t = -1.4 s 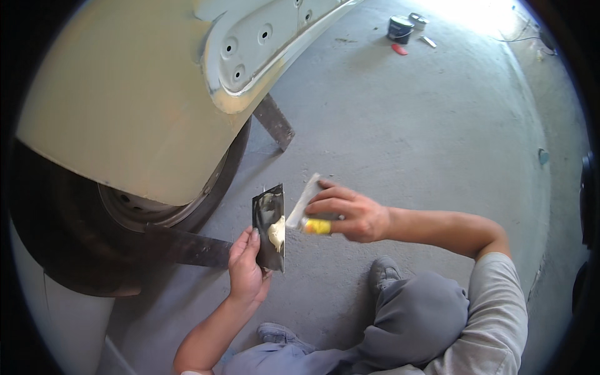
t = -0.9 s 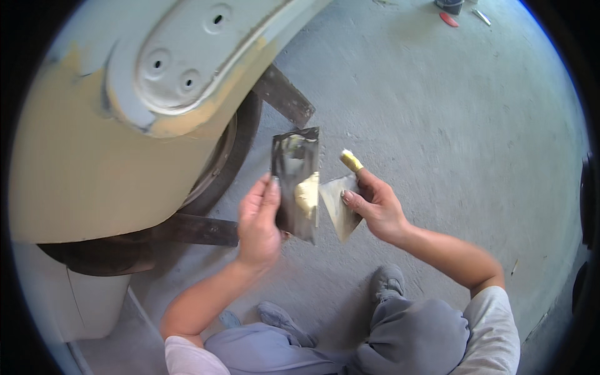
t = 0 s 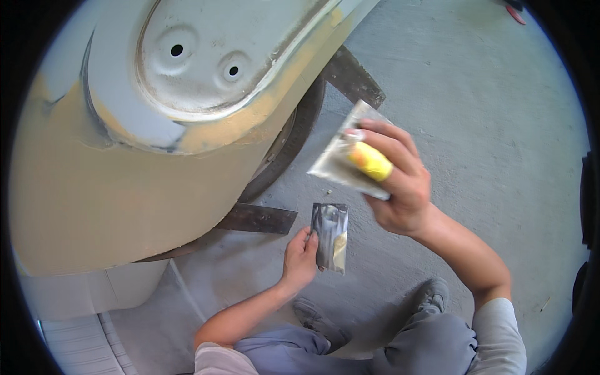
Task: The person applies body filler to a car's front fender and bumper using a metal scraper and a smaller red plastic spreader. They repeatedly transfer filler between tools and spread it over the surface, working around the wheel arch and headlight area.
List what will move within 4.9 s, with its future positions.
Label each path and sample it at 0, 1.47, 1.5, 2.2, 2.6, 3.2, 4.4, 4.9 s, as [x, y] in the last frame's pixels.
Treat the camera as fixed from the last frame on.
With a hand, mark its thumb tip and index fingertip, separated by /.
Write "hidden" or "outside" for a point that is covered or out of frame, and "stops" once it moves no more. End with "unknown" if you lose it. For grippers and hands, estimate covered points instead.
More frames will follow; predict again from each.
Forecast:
dark steel plate with filler: [329, 236] [323, 252] [324, 251] [324, 250] [329, 252] stops
gray metal scraper: [352, 152] [304, 123] [306, 121] [284, 108] [278, 117] [278, 123] [280, 129] [275, 118]
left hand: [315, 234]/[321, 232] [311, 247]/[317, 244] [311, 248]/[317, 244] [312, 246]/[319, 244] [316, 248]/[323, 245] stops
right hand: [358, 181]/[350, 153] [278, 169]/[278, 137] [280, 165]/[277, 136] [266, 153]/[264, 125] [261, 169]/[256, 141] [260, 174]/[252, 142] [261, 174]/[259, 144] [260, 165]/[254, 138]

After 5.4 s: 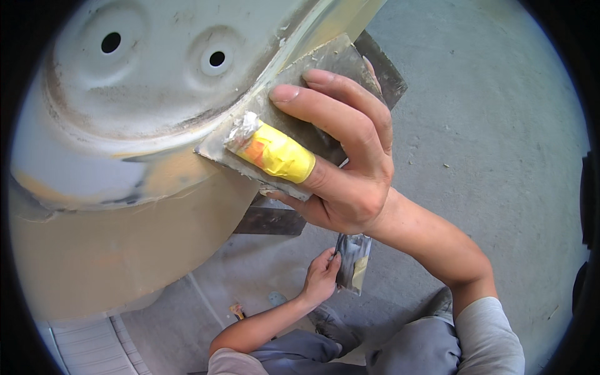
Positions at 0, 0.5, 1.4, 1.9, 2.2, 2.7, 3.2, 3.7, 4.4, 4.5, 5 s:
dark steel plate with filler: [352, 263] [338, 275] [330, 259] [331, 258] [333, 261] [332, 260] [315, 237] [338, 243] [341, 251] [341, 250] [346, 253]
gray metal scraper: [292, 117] [354, 209] [301, 126] [300, 138] [313, 126] [309, 143] [387, 203] [353, 124] [301, 177] [319, 160] [306, 173]
left hand: [339, 257]/[345, 254] [326, 245]/[333, 236] [312, 243]/[327, 233] [316, 245]/[329, 236] [317, 247]/[329, 237] [316, 247]/[326, 236] [299, 234]/[309, 214] [319, 242]/[333, 230] [322, 249]/[334, 240] [322, 250]/[334, 239] [329, 248]/[341, 240]
right hand: [268, 182]/[263, 142] [345, 266]/[336, 245] [275, 188]/[261, 157] [282, 192]/[273, 169] [287, 194]/[287, 157] [294, 194]/[286, 177] [391, 232]/[371, 226] [379, 118]/[376, 104] [325, 148]/[315, 138] [342, 134]/[331, 122] [330, 145]/[320, 132]

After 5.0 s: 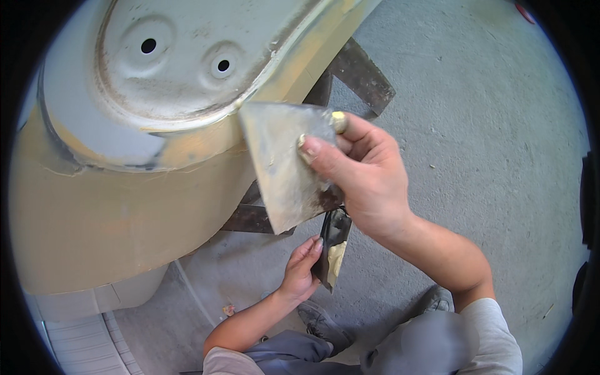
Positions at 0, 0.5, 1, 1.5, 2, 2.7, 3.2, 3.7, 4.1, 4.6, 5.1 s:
dark steel plate with filler: [333, 248] [335, 255] [337, 249] [339, 250] [336, 261] [320, 234] [364, 226] [393, 235] [407, 254] [413, 226] [403, 254]
gray metal scraper: [289, 162] [273, 172] [308, 138] [321, 116] [256, 179] [390, 203] [381, 245] [422, 232] [449, 218] [390, 301] [455, 240]
left hand: [317, 243]/[329, 236] [319, 244]/[330, 238] [319, 246]/[331, 238] [320, 246]/[332, 240] [324, 249]/[334, 242] [299, 231]/[314, 218] [343, 222]/[345, 213] [391, 232]/[412, 234] [393, 239]/[411, 252] [382, 229]/[403, 229] [378, 248]/[400, 240]
right hand: [308, 138]/[301, 128] [296, 143]/[284, 134] [324, 113]/[315, 106] [333, 104]/[328, 99] [278, 157]/[268, 143] [396, 226]/[391, 216] [390, 246]/[398, 235] [454, 219]/[448, 176] [473, 212]/[470, 169] [395, 329]/[374, 332] [448, 278]/[440, 269]

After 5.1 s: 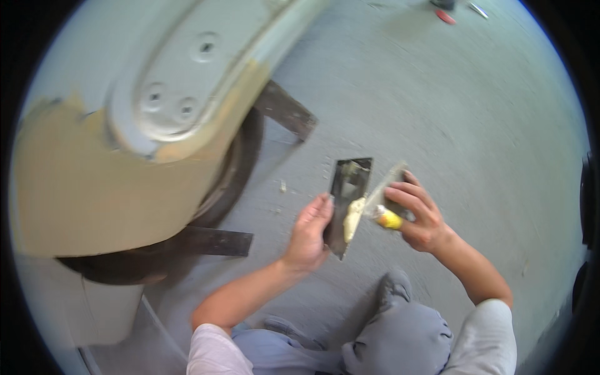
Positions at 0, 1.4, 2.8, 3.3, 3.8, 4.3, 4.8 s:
dark steel plate with filler: [348, 205] [389, 350] outside outside hidden hidden hidden
gray metal scraper: [386, 192] [411, 355] outside [460, 1] hidden hidden hidden
left hand: [329, 203]/[343, 196] [363, 324]/[375, 321] outside outside unknown
right hand: [393, 224]/[382, 215] [423, 353]/[442, 320] outside/[461, 2] [443, 29]/[447, 29] unknown

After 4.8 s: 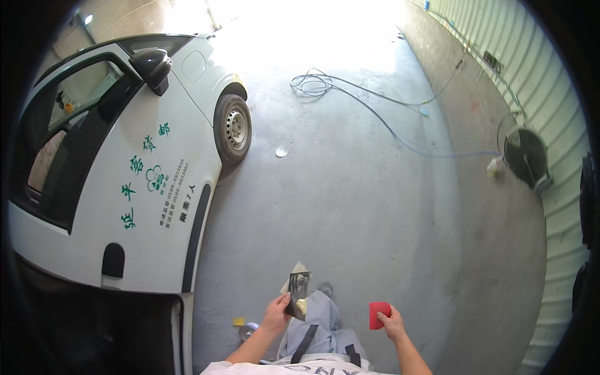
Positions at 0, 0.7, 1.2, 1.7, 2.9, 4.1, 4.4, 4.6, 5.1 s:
dark steel plate with filler: [298, 295] [330, 124] [303, 77] [285, 61] [265, 49] [244, 68] [244, 66] [244, 65] [250, 77]
gray metal scraper: [296, 272] [328, 110] [300, 70] [283, 59] [274, 48] [254, 65] [255, 64] [254, 62] [236, 63]
red plastic spreader: [379, 315] [391, 139] [338, 72] [296, 48] [251, 37] [239, 63] [240, 61] [240, 60] [241, 77]
left hand: [287, 293]/[296, 292] [320, 122]/[326, 124] [295, 78]/[299, 78] [279, 62]/[283, 62] [260, 49]/[262, 52] [244, 68]/[242, 69] [243, 66]/[241, 67] [243, 65]/[241, 66] [245, 78]/[247, 80]
right hand: [379, 314]/[381, 305] [389, 156]/[387, 157] [340, 84]/[341, 87] [302, 63]/[300, 65] [273, 46]/[272, 48] [258, 66]/[255, 65] [259, 65]/[257, 64] [259, 63]/[257, 62] [238, 62]/[234, 62]

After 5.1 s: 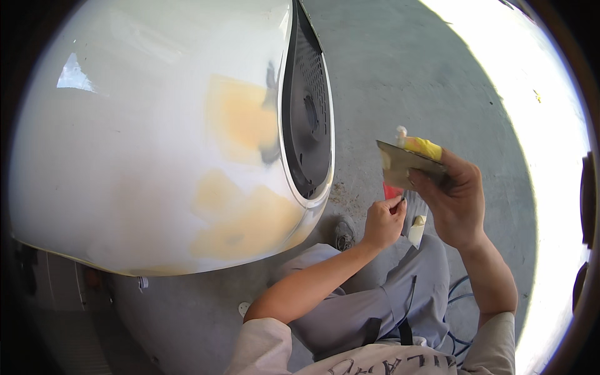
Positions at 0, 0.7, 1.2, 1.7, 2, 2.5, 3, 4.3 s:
dark steel plate with filler: [415, 217] [409, 244] [419, 220] [405, 242] [424, 215] [415, 230] [419, 218] [412, 235]
gray metal scraper: [408, 167] [265, 79] [250, 185] [247, 74] [240, 161] [267, 68] [257, 175] [302, 84]
red plastic spreader: [392, 191] [397, 195] [401, 197] [402, 194] [403, 192] [397, 193] [399, 194] [397, 212]
left hand: [405, 199]/[403, 205] [405, 221]/[405, 214] [411, 210]/[408, 216] [412, 215]/[409, 208] [412, 205]/[408, 212] stops
right hand: [417, 174]/[409, 148] [292, 97]/[266, 82] [268, 198]/[232, 177] [268, 83]/[256, 74] [254, 180]/[225, 155] [282, 73]/[274, 60] [266, 200]/[237, 177] [317, 98]/[290, 78]

